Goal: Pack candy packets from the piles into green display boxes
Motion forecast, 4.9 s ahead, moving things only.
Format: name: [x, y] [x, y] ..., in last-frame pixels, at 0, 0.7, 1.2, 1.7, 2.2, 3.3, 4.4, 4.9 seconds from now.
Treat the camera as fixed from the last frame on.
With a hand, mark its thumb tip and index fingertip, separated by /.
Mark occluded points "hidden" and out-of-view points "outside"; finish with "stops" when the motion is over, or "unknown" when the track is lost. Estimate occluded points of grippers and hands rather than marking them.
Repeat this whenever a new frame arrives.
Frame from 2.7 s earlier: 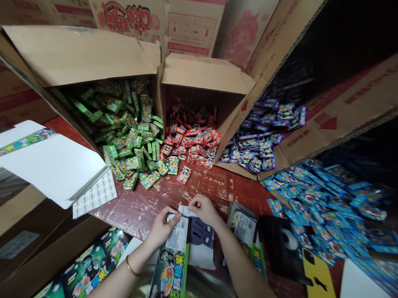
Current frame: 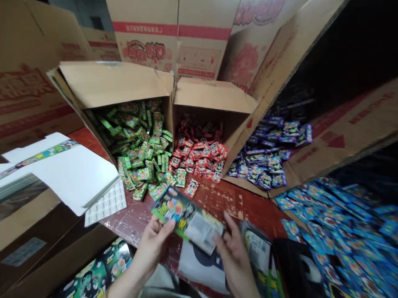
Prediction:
green and black candy pouch: [188, 220] [194, 288] [195, 288] [194, 286] [196, 285] [198, 297] outside outside
left hand: [169, 220]/[169, 208] [197, 263]/[188, 239] [198, 240]/[190, 237] [198, 237]/[198, 236] [201, 232]/[200, 240] [209, 255]/[200, 243] [212, 210]/[210, 187] unknown

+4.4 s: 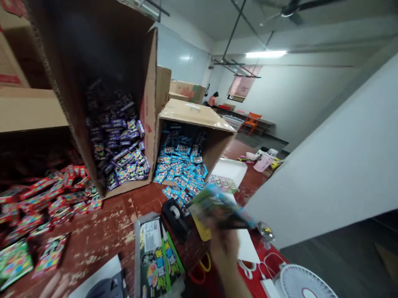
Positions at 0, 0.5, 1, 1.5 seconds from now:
green and black candy pouch: [221, 210] [218, 188] hidden hidden
round dark purple plastic weight: [107, 290] [107, 290] [107, 290] outside
white label backing sheet: [99, 279] [99, 279] [99, 279] outside
right hand: [195, 221]/[198, 213] [221, 193]/[218, 186] [185, 205]/[183, 205] [125, 249]/[122, 252]

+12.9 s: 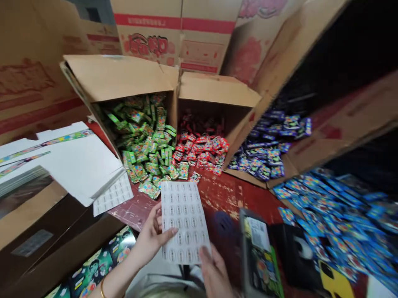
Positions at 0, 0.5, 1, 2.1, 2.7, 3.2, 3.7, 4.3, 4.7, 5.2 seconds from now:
sheet of printed sticker labels: [183, 222] [200, 219] [222, 222] [215, 241] [224, 254] [227, 258] [211, 251] [210, 250] [204, 253] [198, 249]
left hand: [178, 231]/[167, 201] [188, 225]/[164, 192] [230, 268]/[226, 216] [206, 214]/[198, 218] [205, 208]/[193, 213] [199, 205]/[185, 220] [194, 218]/[189, 216] [188, 216]/[180, 222] [185, 214]/[182, 216] [183, 211]/[181, 212]
right hand: [204, 241]/[199, 228] [219, 237]/[224, 225] [221, 230]/[222, 221] [232, 218]/[230, 225] [236, 218]/[235, 229] [234, 216]/[233, 227] [220, 225]/[219, 232] [219, 224]/[220, 240] [219, 229]/[218, 232] [223, 239]/[225, 223]

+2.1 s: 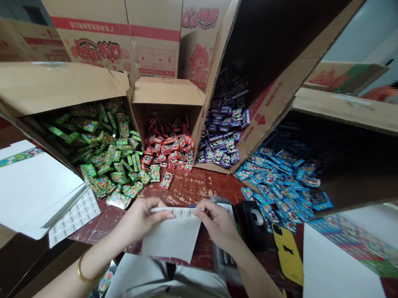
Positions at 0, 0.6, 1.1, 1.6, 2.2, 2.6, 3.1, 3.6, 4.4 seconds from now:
round dark purple plastic weight: [196, 214] [196, 214] [196, 214] [196, 214] [196, 214] [196, 214] [196, 220] [176, 233] [185, 228]
sheet of printed sticker labels: [172, 233] [174, 243] [176, 246] [170, 245] [171, 244] [171, 250] [170, 248] [169, 249] [184, 233]
left hand: [173, 211]/[167, 218] [171, 206]/[162, 213] [165, 204]/[154, 223] [166, 218]/[163, 218] [162, 218]/[156, 226] [162, 217]/[160, 220] [162, 215]/[160, 216] [161, 217]/[163, 205] [221, 255]/[227, 227]
right hand: [197, 209]/[197, 216] [200, 207]/[201, 219] [200, 207]/[202, 217] [191, 218]/[193, 225] [192, 218]/[196, 233] [195, 222]/[195, 226] [197, 231]/[198, 215] [185, 241]/[185, 222] [225, 207]/[235, 213]

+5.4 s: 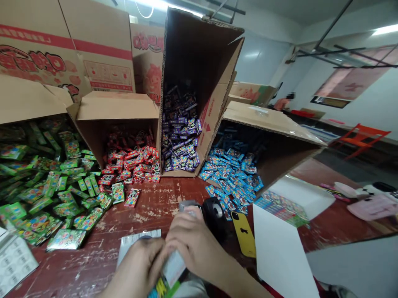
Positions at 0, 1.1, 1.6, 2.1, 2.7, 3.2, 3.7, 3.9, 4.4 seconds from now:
green and black candy pouch: [169, 272] [163, 242] [151, 242] [147, 253] [141, 272] [125, 259] [109, 248] [110, 255] [94, 286]
blue candy packet: hidden hidden [232, 191] [213, 189] [165, 223] [148, 219] hidden hidden hidden
purple candy packet: hidden hidden hidden hidden hidden hidden [192, 164] [175, 186] [161, 218]
left hand: [166, 246]/[166, 256] [164, 219]/[163, 225] [139, 232]/[138, 229] unknown
right hand: [180, 227]/[176, 229] [170, 241]/[172, 223] [224, 183]/[224, 187] [216, 191]/[219, 179] [163, 213]/[157, 218] [151, 225]/[152, 228] [188, 166]/[190, 160] [178, 181]/[181, 176] [163, 209]/[165, 203]

